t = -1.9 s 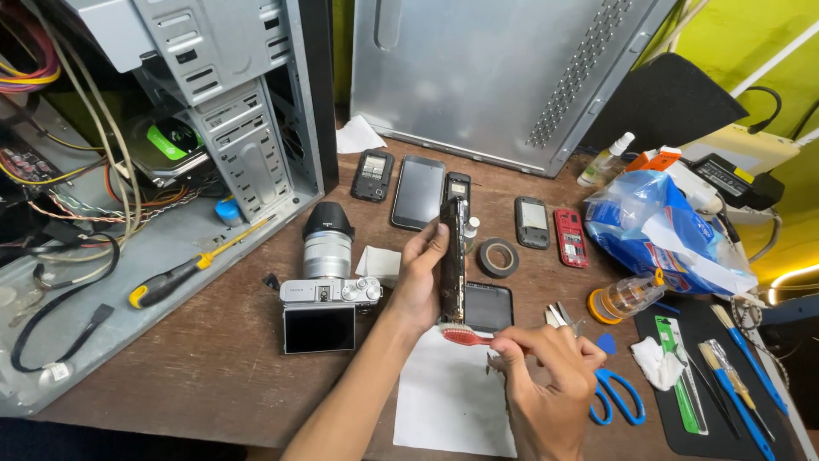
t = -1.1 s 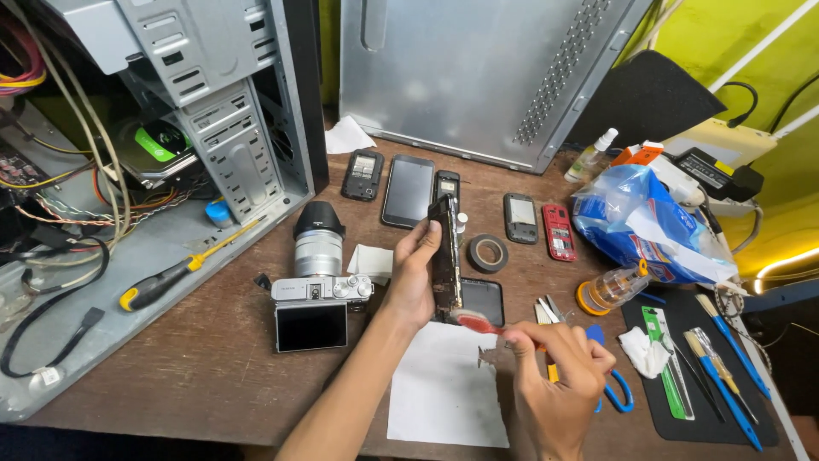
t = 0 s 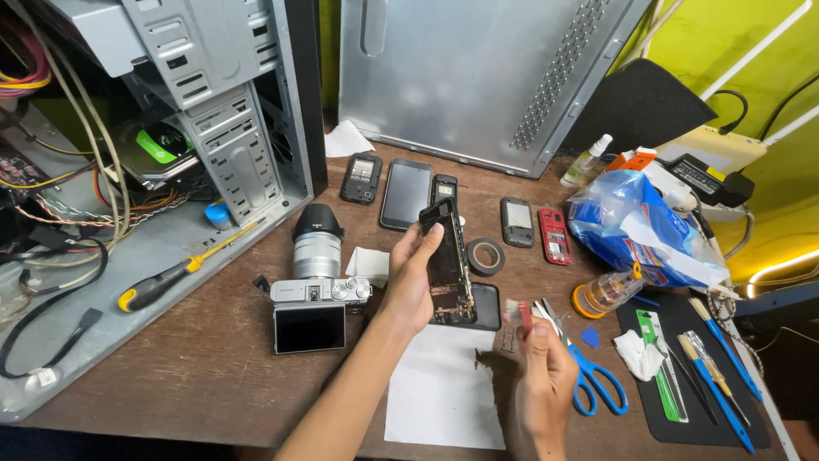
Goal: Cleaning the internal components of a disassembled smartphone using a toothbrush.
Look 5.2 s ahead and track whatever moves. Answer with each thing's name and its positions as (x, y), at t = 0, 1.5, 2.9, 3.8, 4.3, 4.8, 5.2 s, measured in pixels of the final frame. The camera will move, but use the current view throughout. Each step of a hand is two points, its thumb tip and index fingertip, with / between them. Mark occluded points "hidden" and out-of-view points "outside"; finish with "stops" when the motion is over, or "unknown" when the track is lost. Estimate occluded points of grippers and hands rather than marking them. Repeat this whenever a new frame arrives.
opened smartphone with exposed battery: (447, 262) (435, 266) (425, 261) (431, 264) (433, 266) stops
red toothbrush: (527, 325) (523, 320) (522, 343) (467, 353) (469, 352) (468, 351) (484, 343)
left hand: (439, 226)/(445, 222) (388, 222)/(456, 226) (375, 220)/(447, 230) (385, 228)/(448, 233) (392, 231)/(449, 234) (386, 233)/(444, 235) (386, 235)/(444, 237)
right hand: (541, 326)/(507, 314) (528, 322)/(488, 305) (531, 343)/(515, 340) (473, 351)/(461, 348) (474, 350)/(463, 347) (473, 349)/(463, 345) (493, 340)/(479, 336)

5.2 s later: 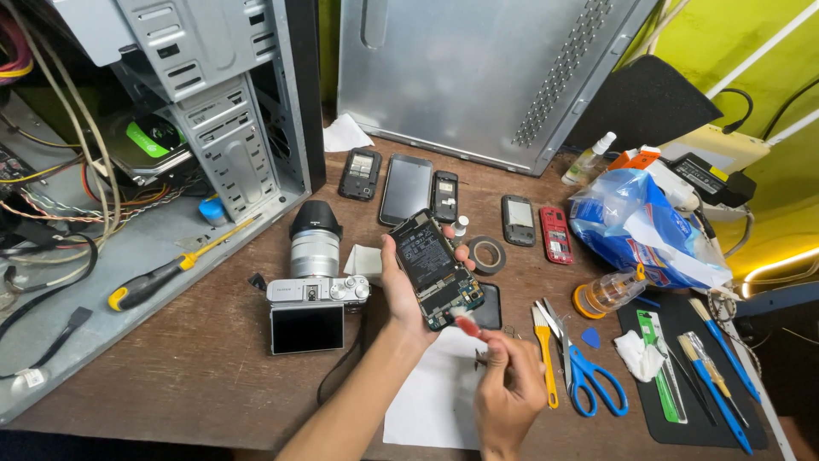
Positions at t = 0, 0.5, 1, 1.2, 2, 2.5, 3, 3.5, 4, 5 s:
opened smartphone with exposed battery: (435, 269) (432, 266) (436, 268) (436, 267) (401, 251) (435, 265) (448, 271) (452, 277) (428, 272) (421, 270)
red toothbrush: (486, 343) (539, 322) (516, 316) (518, 318) (588, 325) (561, 324) (515, 327) (534, 320) (511, 320) (490, 349)
left hand: (388, 232)/(447, 235) (378, 228)/(449, 234) (386, 230)/(461, 239) (386, 230)/(460, 239) (346, 216)/(410, 210) (387, 224)/(460, 237) (395, 237)/(466, 240) (386, 236)/(448, 228) (356, 237)/(420, 222) (352, 236)/(409, 223)
right hand: (496, 341)/(481, 337) (543, 321)/(503, 315) (487, 304)/(486, 323) (486, 305)/(485, 320) (563, 307)/(556, 305) (530, 313)/(530, 309) (483, 324)/(486, 315) (502, 313)/(496, 305) (521, 327)/(505, 317) (491, 355)/(488, 341)

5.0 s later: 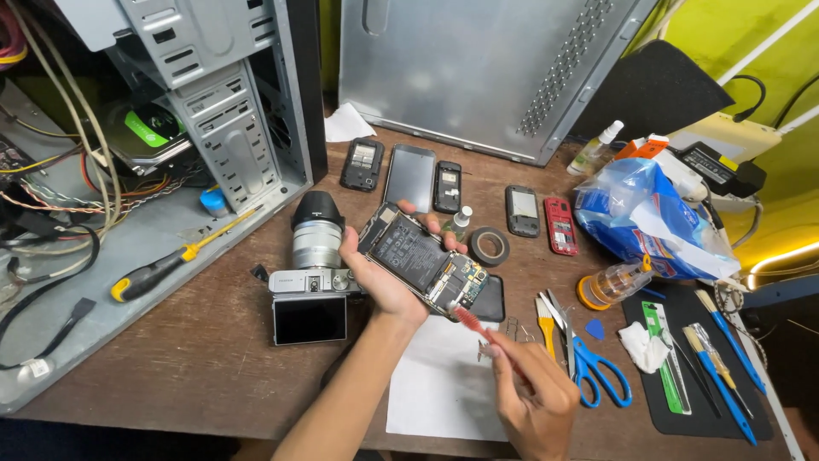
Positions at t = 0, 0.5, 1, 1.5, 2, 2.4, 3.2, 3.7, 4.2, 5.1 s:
opened smartphone with exposed battery: (422, 261) (419, 262) (429, 266) (428, 265) (431, 265) (430, 266) (449, 261) (434, 265) stops
red toothbrush: (493, 341) (485, 346) (512, 333) (515, 336) (514, 336) (520, 323) (536, 325) (507, 315) (497, 333) (446, 357)
left hand: (352, 227)/(410, 214) (351, 227)/(402, 217) (363, 231)/(420, 221) (361, 231)/(419, 219) (366, 229)/(423, 220) (367, 229)/(425, 223) (378, 224)/(432, 221) (378, 228)/(423, 226) stops
right hand: (494, 347)/(491, 332) (488, 355)/(482, 340) (483, 323)/(482, 303) (482, 327)/(477, 319) (480, 313)/(497, 301) (473, 307)/(507, 288) (476, 307)/(519, 264) (503, 327)/(509, 290) (495, 345)/(503, 309) (445, 362)/(439, 336)

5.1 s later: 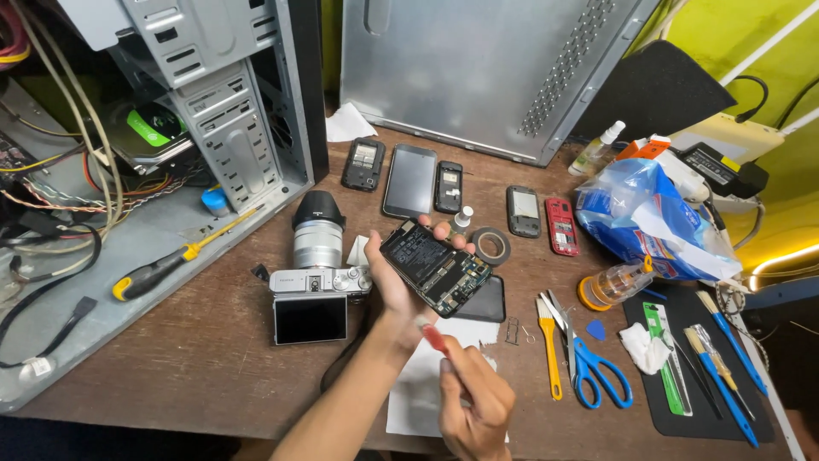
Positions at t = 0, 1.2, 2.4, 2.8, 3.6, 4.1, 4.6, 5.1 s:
opened smartphone with exposed battery: (435, 266) (446, 267) (462, 252) (465, 256) (467, 258) (473, 262) (479, 263) (497, 282)
red toothbrush: (448, 357) (534, 350) (528, 300) (493, 309) (560, 301) (534, 320) (563, 323) (539, 305)
left hand: (378, 230)/(423, 226) (376, 234)/(427, 227) (435, 263)/(423, 236) (435, 270)/(424, 241) (442, 274)/(428, 242) (450, 277)/(432, 245) (458, 284)/(440, 245) (508, 352)/(468, 269)
right hand: (447, 363)/(441, 336) (500, 327)/(523, 295) (523, 309)/(517, 281) (490, 318)/(494, 286) (555, 305)/(552, 278) (530, 327)/(526, 297) (550, 303)/(552, 280) (514, 288)/(518, 265)

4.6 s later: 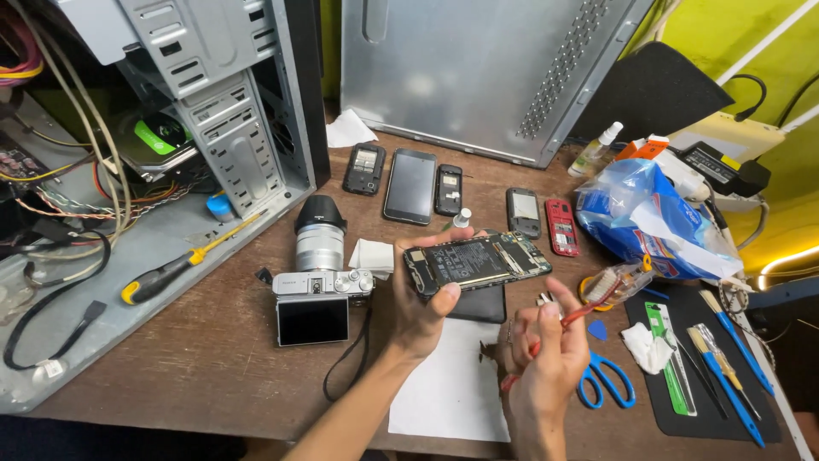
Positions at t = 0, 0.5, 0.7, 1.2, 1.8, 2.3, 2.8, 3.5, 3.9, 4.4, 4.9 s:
opened smartphone with exposed battery: (477, 264) (495, 282) (492, 288) (468, 288) (466, 283) (466, 284) (466, 289) (452, 283) (452, 284) (453, 300) (463, 343)
red toothbrush: (563, 323) (539, 305) (534, 301) (517, 291) (516, 293) (515, 292) (536, 290) (489, 363) (486, 357) (526, 355) (542, 340)
left hand: (456, 285)/(438, 246) (505, 351)/(466, 269) (458, 344)/(461, 227) (426, 269)/(473, 211) (467, 267)/(475, 216) (444, 246)/(469, 222) (447, 245)/(460, 209) (437, 242)/(453, 211) (438, 245)/(451, 213) (420, 272)/(418, 236) (420, 393)/(433, 295)
right hand: (550, 303)/(551, 280) (513, 289)/(518, 266) (498, 283)/(507, 278) (474, 287)/(482, 254) (480, 289)/(511, 244) (484, 283)/(509, 244) (529, 288)/(550, 240) (481, 373)/(474, 340) (477, 363)/(472, 326) (488, 340)/(483, 328) (511, 339)/(499, 331)

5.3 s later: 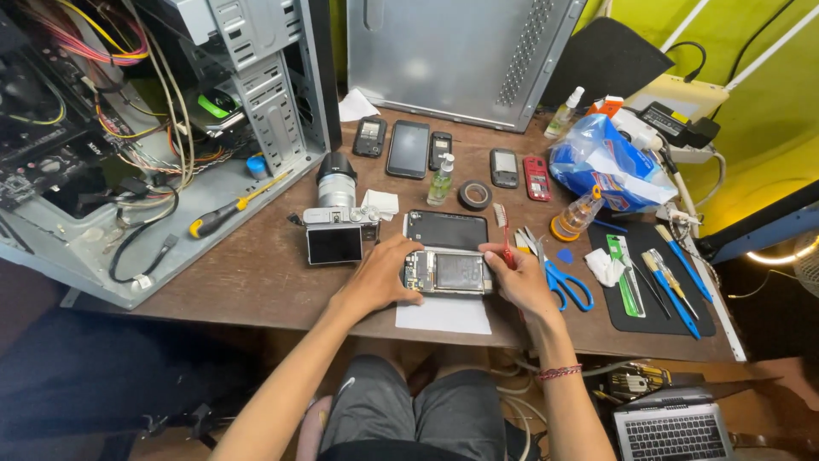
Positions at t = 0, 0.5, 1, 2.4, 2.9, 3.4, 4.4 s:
red toothbrush: (508, 256) (491, 260) (498, 264) (516, 247) stops
left hand: (417, 304)/(423, 248) (421, 306)/(420, 250) (424, 304)/(417, 251) (434, 279)/(420, 254) stops
right hand: (488, 253)/(480, 247) (472, 300)/(480, 258) (481, 287)/(491, 253) (517, 262)/(519, 252) (509, 270)/(511, 258) (497, 272)/(496, 260) (499, 267)/(499, 255)

